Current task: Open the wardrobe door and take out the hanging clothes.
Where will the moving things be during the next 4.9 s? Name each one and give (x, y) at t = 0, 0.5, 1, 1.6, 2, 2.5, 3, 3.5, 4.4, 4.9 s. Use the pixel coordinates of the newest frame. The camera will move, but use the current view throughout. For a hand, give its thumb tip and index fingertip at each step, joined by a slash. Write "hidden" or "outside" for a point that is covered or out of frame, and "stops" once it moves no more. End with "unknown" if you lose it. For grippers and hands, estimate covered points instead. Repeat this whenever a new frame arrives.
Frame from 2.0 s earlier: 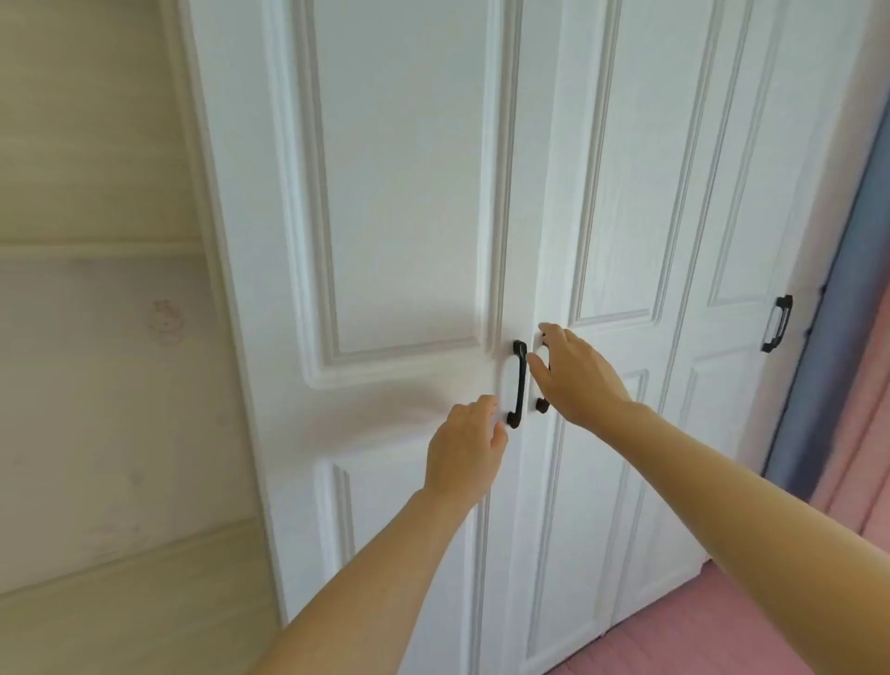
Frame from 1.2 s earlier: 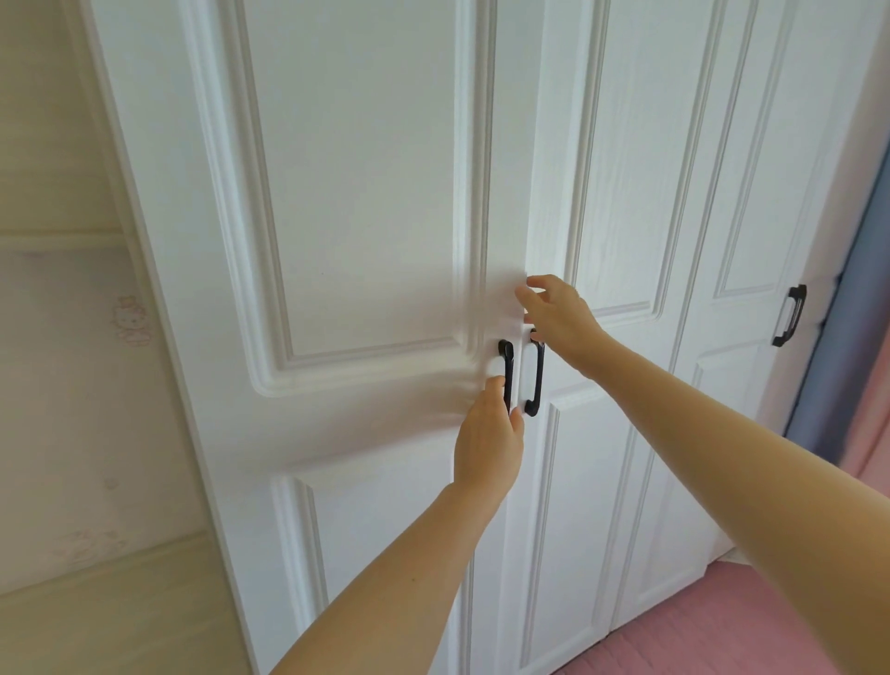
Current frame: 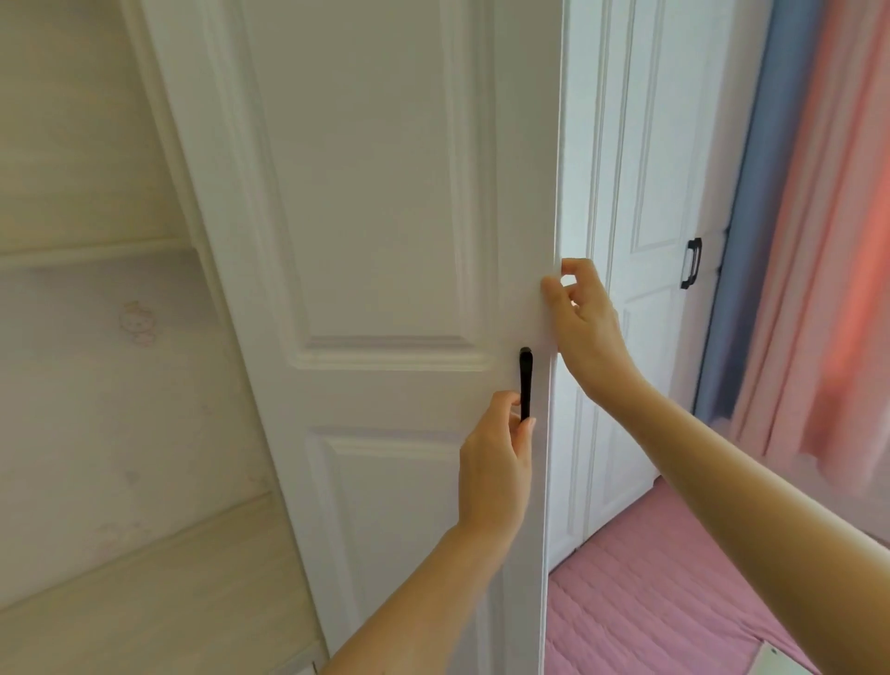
white wardrobe door: (396, 348) (354, 408) (302, 433) (283, 453) (257, 458) (102, 333) stops
camouflage jacket on pink hanger: hidden hidden hidden (379, 614) (379, 614) (379, 614) (379, 614) (379, 614) (346, 437) (360, 419)
white shirt on lavender hanger: hidden hidden hidden (386, 486) (386, 486) (386, 486) (386, 486) (386, 486) (376, 455) (395, 435)
left hand: (529, 415)/(525, 405) (454, 546)/(449, 507) outside/(278, 602) outside/(177, 653) outside (436, 617)/(412, 541) (390, 419)/(371, 394) (357, 381)/(341, 371) (335, 352)/(335, 358) (328, 316)/(331, 317)
right hand: (552, 274)/(546, 273) (489, 349)/(504, 321) (249, 463)/(289, 406) (149, 560)/(178, 422) (266, 574)/(258, 442) (459, 493)/(440, 422) (423, 410)/(416, 369) (367, 367)/(368, 346) (356, 350)/(356, 342) (357, 335)/(346, 328)

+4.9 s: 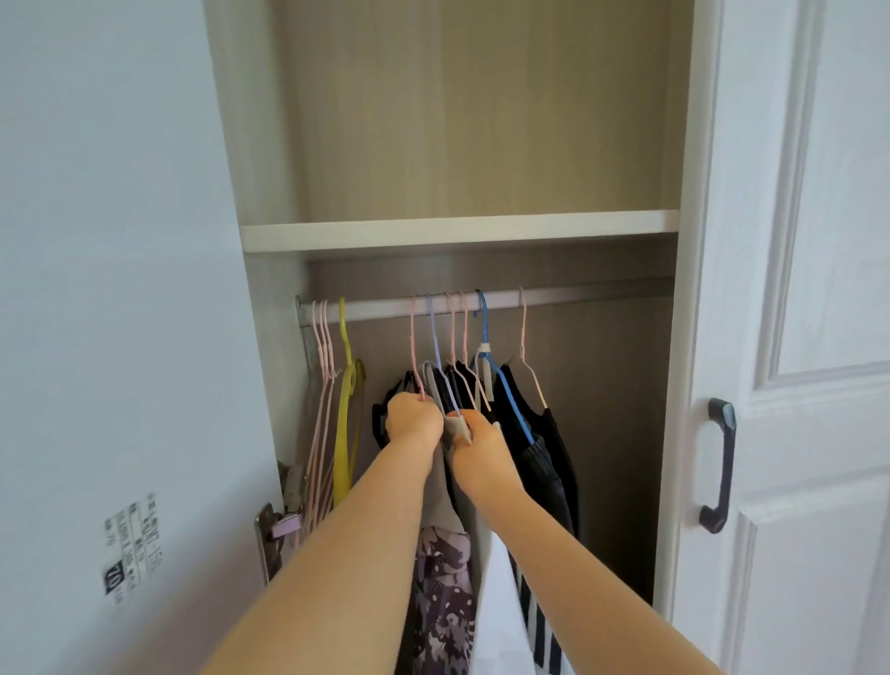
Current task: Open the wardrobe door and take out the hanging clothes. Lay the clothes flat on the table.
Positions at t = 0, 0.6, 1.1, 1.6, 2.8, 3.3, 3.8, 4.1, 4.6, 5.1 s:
camouflage jacket on pink hanger: (442, 571) (451, 581) outside outside hidden hidden hidden hidden hidden hidden
white shirt on lavender hanger: (496, 598) (508, 619) outside outside hidden hidden hidden hidden hidden hidden
left hand: (424, 400)/(430, 401) (414, 388)/(423, 387) (423, 470)/(442, 462) outside/(495, 636) unknown
right hand: (456, 438)/(444, 422) (451, 425)/(434, 408) (497, 498)/(477, 476) outside unknown

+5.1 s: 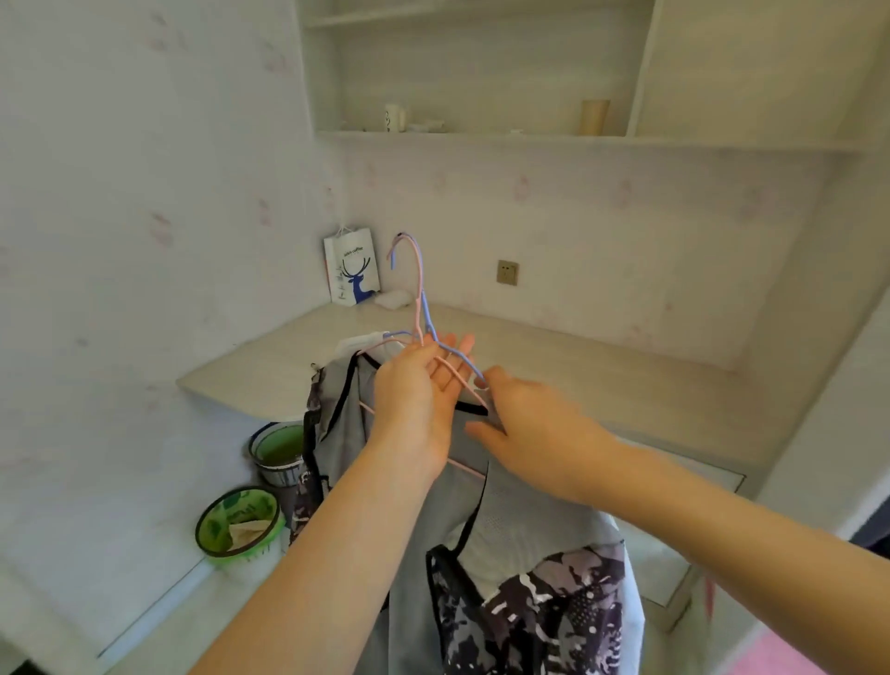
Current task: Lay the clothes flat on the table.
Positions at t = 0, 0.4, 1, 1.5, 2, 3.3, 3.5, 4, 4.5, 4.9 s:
camouflage jacket on pink hanger: (459, 529) (371, 477) (329, 387) (333, 359) (324, 335) (334, 340) (344, 342) (351, 376) (352, 385) (351, 385)
white shirt on lavender hanger: (630, 598) (520, 514) (450, 371) (429, 320) (315, 266) (316, 284) (323, 288) (331, 323) (330, 325) (369, 328)
left hand: (437, 343)/(447, 332) (358, 327)/(373, 320) (280, 275)/(282, 265) (265, 263)/(265, 282) (268, 254)/(259, 264) (291, 265)/(289, 271) (302, 271)/(300, 276) (299, 317)/(303, 313) stops
right hand: (467, 414)/(481, 402) (390, 356)/(401, 365) (363, 274)/(365, 279) (356, 259)/(357, 261) (343, 249)/(343, 248) (367, 267)/(359, 260) (367, 264)/(365, 265) (370, 298)/(370, 301) (374, 306)/(371, 304) (370, 306)/(371, 304)

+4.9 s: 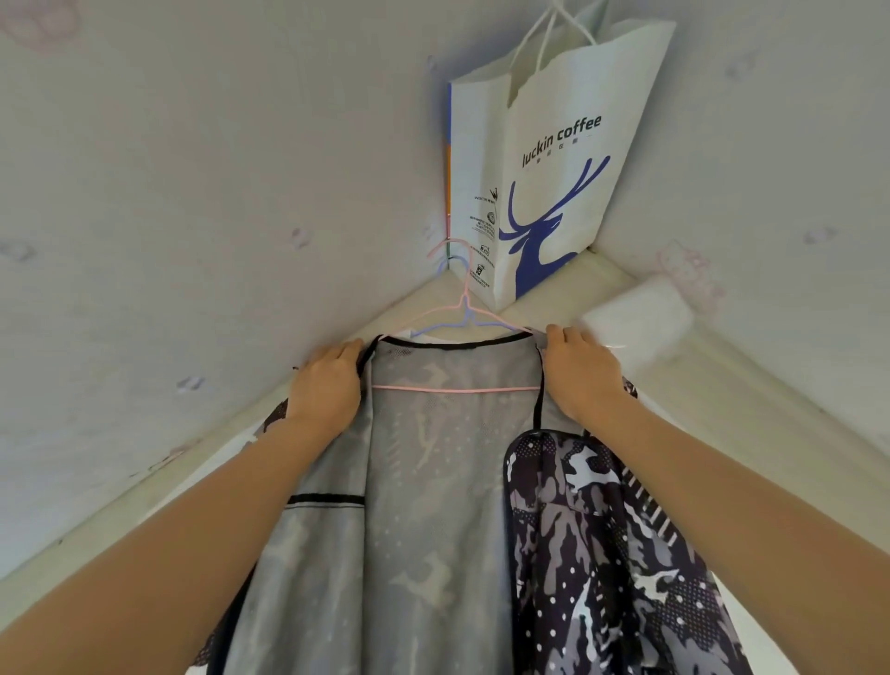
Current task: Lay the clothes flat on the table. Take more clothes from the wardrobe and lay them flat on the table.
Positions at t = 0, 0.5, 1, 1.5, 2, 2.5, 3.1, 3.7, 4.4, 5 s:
camouflage jacket on pink hanger: (452, 529) (437, 585) (437, 585) (437, 585) (437, 585) (437, 585) hidden hidden hidden hidden
white shirt on lavender hanger: (532, 410) (729, 554) (729, 554) (729, 554) (729, 554) (729, 554) hidden hidden hidden hidden
left hand: (348, 368)/(358, 340) (386, 464)/(384, 415) outside outside unknown
right hand: (555, 356)/(557, 340) (538, 462)/(553, 407) outside outside unknown

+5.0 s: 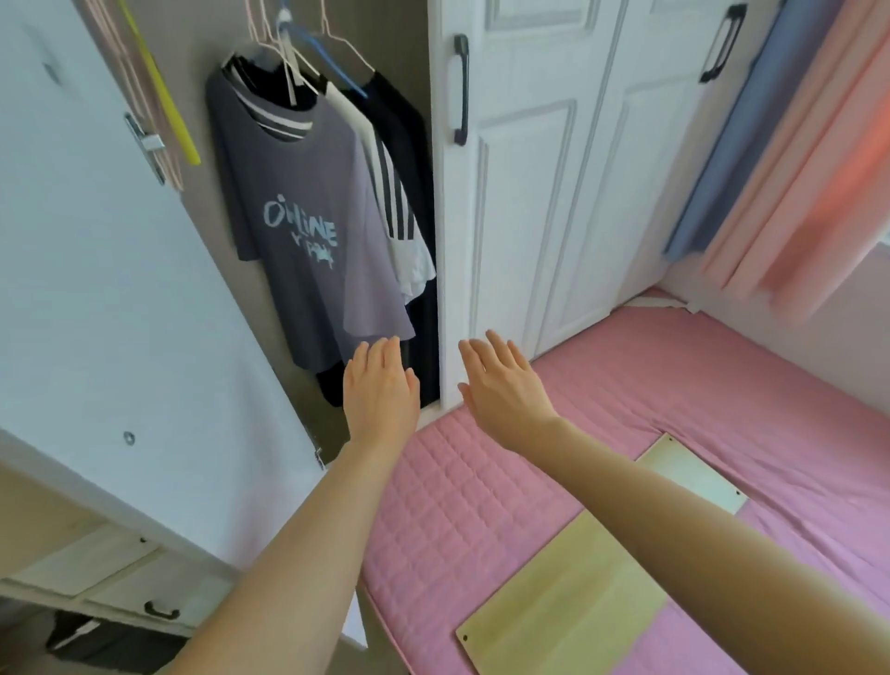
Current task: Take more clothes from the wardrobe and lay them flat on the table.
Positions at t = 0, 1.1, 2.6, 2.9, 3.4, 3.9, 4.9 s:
purple-gray printed T-shirt on hanger: (306, 237) (306, 237) (323, 244) (348, 282) (418, 346) (543, 543) outside
light T-shirt with black stripes on hanger: (394, 209) (394, 209) (380, 223) (394, 237) (509, 320) (656, 500) outside
left hand: (405, 371)/(390, 342) (348, 135)/(343, 118) (252, 31)/(250, 28) (283, 74)/(277, 77) (393, 102)/(387, 109) (525, 284)/(533, 287) unknown
right hand: (465, 384)/(471, 340) (390, 161)/(384, 129) (331, 67)/(324, 70) (359, 94)/(354, 87) (501, 137)/(479, 160) (690, 322)/(641, 352) unknown

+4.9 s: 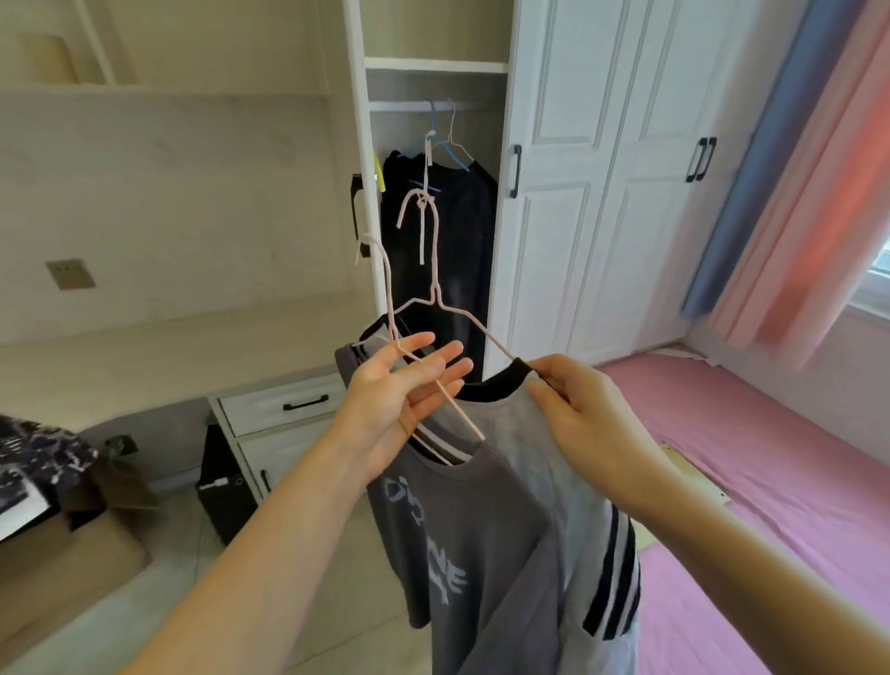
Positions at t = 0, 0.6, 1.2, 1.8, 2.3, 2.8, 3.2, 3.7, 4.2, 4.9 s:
purple-gray printed T-shirt on hanger: (473, 550) (339, 588) (188, 662) outside outside outside outside outside outside outside
light T-shirt with black stripes on hanger: (584, 536) (486, 557) (331, 566) outside outside outside outside outside outside outside
left hand: (442, 359)/(439, 336) (264, 385)/(273, 360) outside outside outside outside outside outside outside outside
right hand: (531, 375)/(511, 379) (376, 419)/(359, 430) (147, 493)/(96, 484) outside outside outside outside outside outside outside

